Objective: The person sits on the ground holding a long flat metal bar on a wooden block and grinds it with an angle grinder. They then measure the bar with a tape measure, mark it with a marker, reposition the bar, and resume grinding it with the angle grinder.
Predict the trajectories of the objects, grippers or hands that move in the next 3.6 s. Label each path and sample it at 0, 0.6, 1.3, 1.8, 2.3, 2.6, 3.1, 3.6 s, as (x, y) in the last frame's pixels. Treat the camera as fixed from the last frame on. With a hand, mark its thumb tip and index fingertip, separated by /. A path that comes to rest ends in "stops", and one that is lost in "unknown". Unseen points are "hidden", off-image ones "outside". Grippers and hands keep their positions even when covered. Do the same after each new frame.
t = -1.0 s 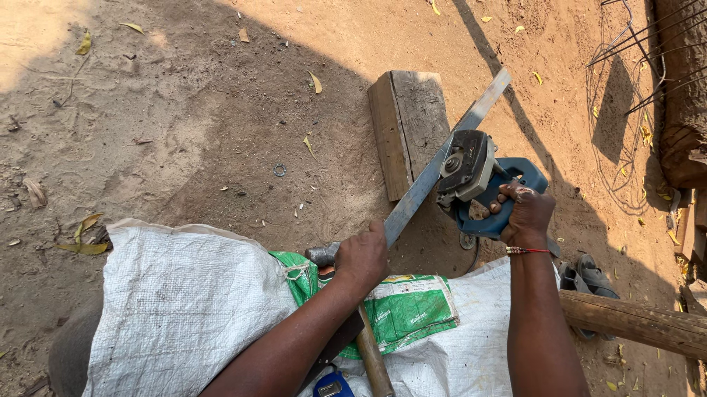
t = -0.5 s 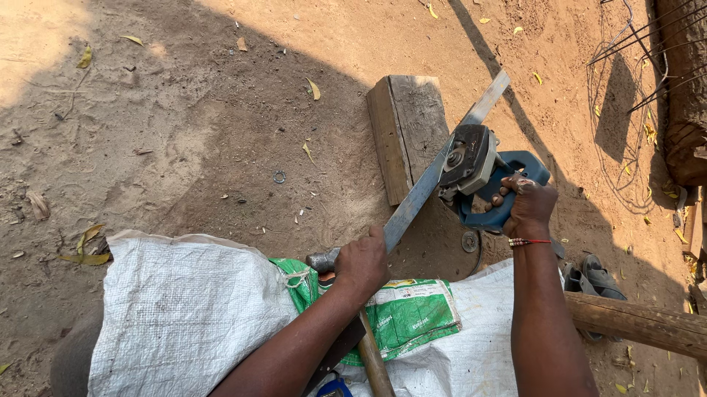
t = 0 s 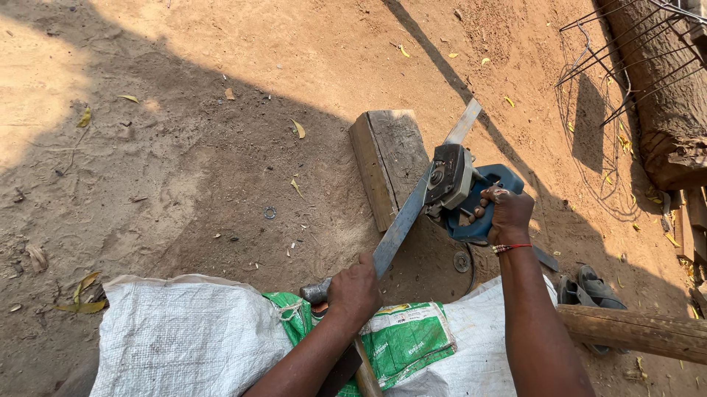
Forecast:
blue and grey power grinder: (470, 191) (471, 182) (473, 171) (478, 169) (477, 172) stops
right hand: (490, 188)/(486, 192) (493, 179)/(488, 182) (492, 168)/(491, 171) (499, 166)/(497, 167) (498, 170)/(497, 171) stops

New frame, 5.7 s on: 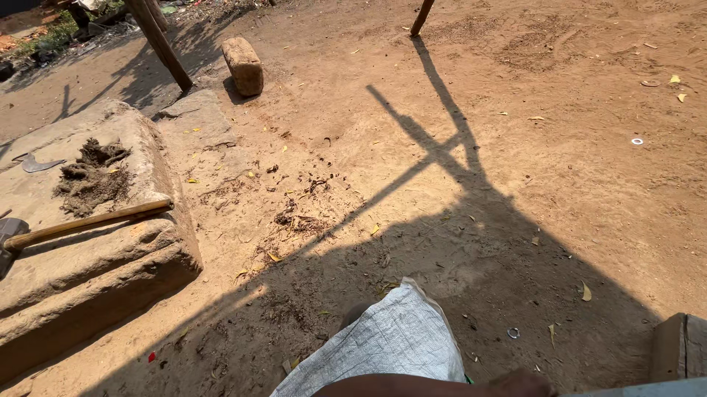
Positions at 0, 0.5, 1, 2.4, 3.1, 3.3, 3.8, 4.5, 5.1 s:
long flat metal bar: (652, 389) (528, 268) (532, 278) stops
wooden block: (680, 351) (680, 351) (680, 351) (680, 351) outside outside outside outside outside
left hand: outside/(533, 394) (423, 302)/(427, 278) (426, 336)/(428, 306) outside outside outside outside/(617, 379) outside/(630, 318) outside/(640, 342)

